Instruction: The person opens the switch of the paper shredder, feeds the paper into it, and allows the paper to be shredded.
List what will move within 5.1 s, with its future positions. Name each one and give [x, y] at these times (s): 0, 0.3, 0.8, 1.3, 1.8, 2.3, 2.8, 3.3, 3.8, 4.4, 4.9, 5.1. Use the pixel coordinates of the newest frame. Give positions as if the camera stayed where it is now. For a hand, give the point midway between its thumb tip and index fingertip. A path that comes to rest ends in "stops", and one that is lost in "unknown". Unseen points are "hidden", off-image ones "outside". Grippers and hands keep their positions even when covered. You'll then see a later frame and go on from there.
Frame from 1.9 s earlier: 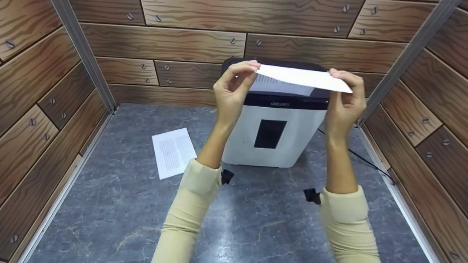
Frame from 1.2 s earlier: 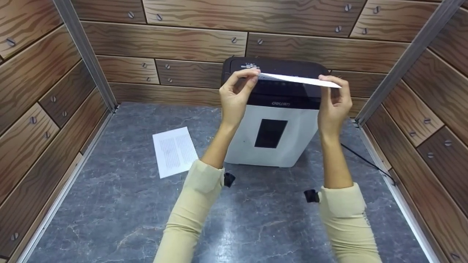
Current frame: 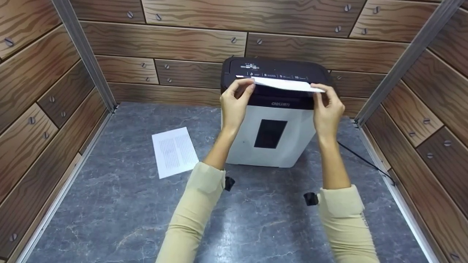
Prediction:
left hand: [259, 88] [254, 95] [256, 101] [256, 101] unknown
right hand: [318, 93] [320, 100] [317, 104] unknown

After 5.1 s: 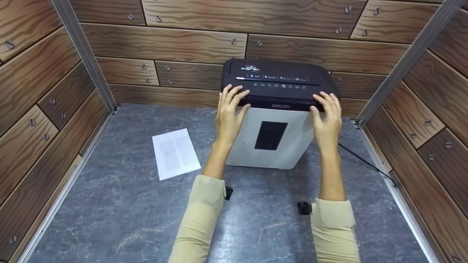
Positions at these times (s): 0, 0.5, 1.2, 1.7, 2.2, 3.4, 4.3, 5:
printed white paper sheet: [175, 154] [175, 154] [175, 154] [195, 174] [203, 185] [216, 184] [245, 162] [258, 154]
left hand: [256, 103] [253, 107] [204, 172] [225, 191] [204, 179] [199, 170] [227, 153] [240, 151]
right hand: [317, 105] [308, 110] [233, 171] [228, 185] [233, 194] [238, 176] [270, 155] [290, 152]

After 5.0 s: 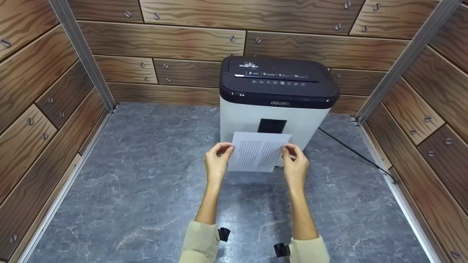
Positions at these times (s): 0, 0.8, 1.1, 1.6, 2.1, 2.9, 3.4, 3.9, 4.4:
printed white paper sheet: [257, 152] [267, 137] [277, 118] [293, 86] [292, 91] [292, 84] [291, 86] stops
left hand: [240, 149] [246, 132] [252, 112] [259, 83] stops
right hand: [289, 150] [304, 134] [319, 115] [339, 86] [333, 91] [326, 88] [325, 89] [325, 89] [321, 89]

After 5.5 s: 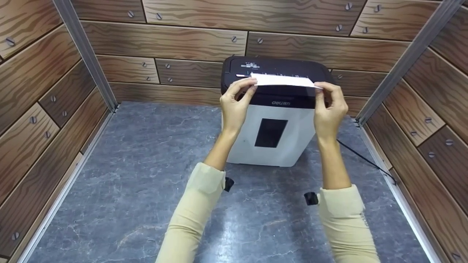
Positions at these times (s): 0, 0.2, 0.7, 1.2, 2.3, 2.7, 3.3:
left hand: [261, 90] [262, 90] [261, 93] [262, 100] unknown
right hand: [321, 91] [320, 92] [319, 94] [312, 103] [313, 103] unknown

